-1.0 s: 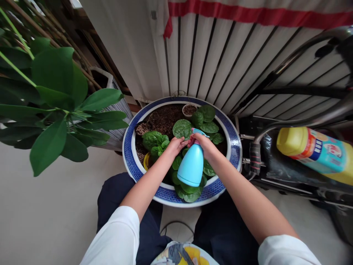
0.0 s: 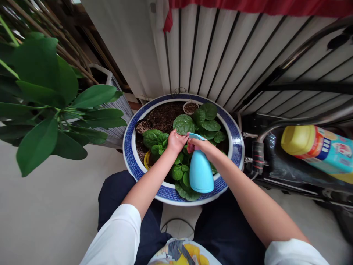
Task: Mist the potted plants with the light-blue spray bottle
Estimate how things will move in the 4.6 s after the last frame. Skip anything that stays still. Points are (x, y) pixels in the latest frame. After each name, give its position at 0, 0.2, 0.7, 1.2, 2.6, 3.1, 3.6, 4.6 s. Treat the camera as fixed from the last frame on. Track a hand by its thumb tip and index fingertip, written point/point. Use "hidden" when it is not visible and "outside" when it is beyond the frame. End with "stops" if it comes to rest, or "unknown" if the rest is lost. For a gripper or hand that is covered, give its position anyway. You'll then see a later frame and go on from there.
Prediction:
light-blue spray bottle: (200, 168) (200, 165) (205, 155) (190, 151) (177, 156) (174, 161) (171, 166) (173, 167)
left hand: (177, 129)/(183, 125) (176, 128)/(182, 123) (185, 131)/(182, 125) (191, 153)/(190, 141) (186, 132)/(184, 127) (186, 134)/(185, 128) (184, 135)/(184, 130) (183, 140)/(183, 133)
right hand: (187, 141)/(189, 143) (191, 136)/(192, 138) (203, 129)/(201, 127) (196, 141)/(192, 131) (170, 173)/(184, 152) (168, 178)/(182, 156) (168, 183)/(180, 159) (167, 177)/(177, 157)

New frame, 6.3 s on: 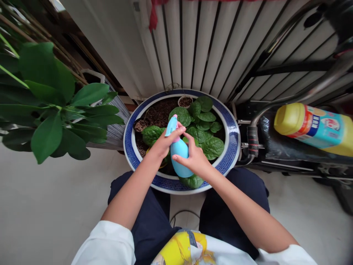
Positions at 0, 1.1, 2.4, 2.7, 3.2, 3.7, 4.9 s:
light-blue spray bottle: (180, 152) (190, 144) (189, 144) (189, 144) (190, 143) (190, 142) (191, 148)
left hand: (185, 129)/(183, 124) (175, 115)/(170, 110) (184, 112)/(183, 114) (186, 116)/(183, 115) (184, 107)/(182, 111) (179, 116)/(179, 115) (186, 106)/(182, 109)
right hand: (174, 156)/(181, 136) (189, 120)/(189, 123) (187, 123)/(186, 121) (187, 123)/(187, 121) (188, 123)/(186, 121) (188, 123)/(187, 121) (186, 128)/(184, 126)

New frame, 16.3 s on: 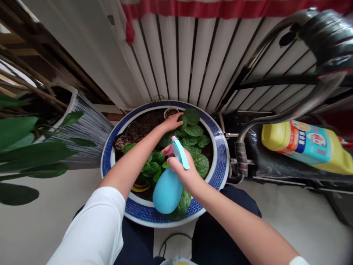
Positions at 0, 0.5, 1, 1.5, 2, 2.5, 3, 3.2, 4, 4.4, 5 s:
light-blue spray bottle: (169, 184) (175, 167) (180, 170) (184, 173) (186, 177) (178, 183) (179, 179) (176, 179) (174, 172) stops
left hand: (182, 123)/(184, 114) (175, 127)/(179, 124) (172, 130)/(177, 125) (169, 133)/(171, 121) (168, 135)/(168, 124) (167, 132)/(166, 122) (165, 133)/(165, 123) (164, 134)/(165, 124) (165, 135)/(167, 126) (169, 136)/(173, 129) (176, 139)/(179, 133)
right hand: (169, 161)/(165, 154) (187, 137)/(188, 139) unknown

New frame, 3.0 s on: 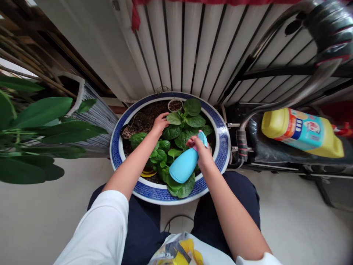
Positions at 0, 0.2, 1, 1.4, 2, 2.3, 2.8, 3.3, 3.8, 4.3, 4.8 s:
light-blue spray bottle: (185, 163) (183, 163) (180, 158) (180, 158) (180, 157) stops
left hand: (170, 123)/(169, 114) (170, 124)/(170, 115) (170, 125)/(172, 117) (174, 126)/(178, 119) (181, 128)/(184, 123) stops
right hand: (193, 137)/(195, 134) (183, 137)/(184, 136) (181, 135)/(181, 136) (178, 134)/(179, 129) (183, 133)/(186, 126) (182, 133)/(185, 126) (182, 133)/(184, 127) (182, 133)/(183, 128) (179, 134)/(179, 134) (180, 133)/(181, 132) (180, 133)/(181, 131)

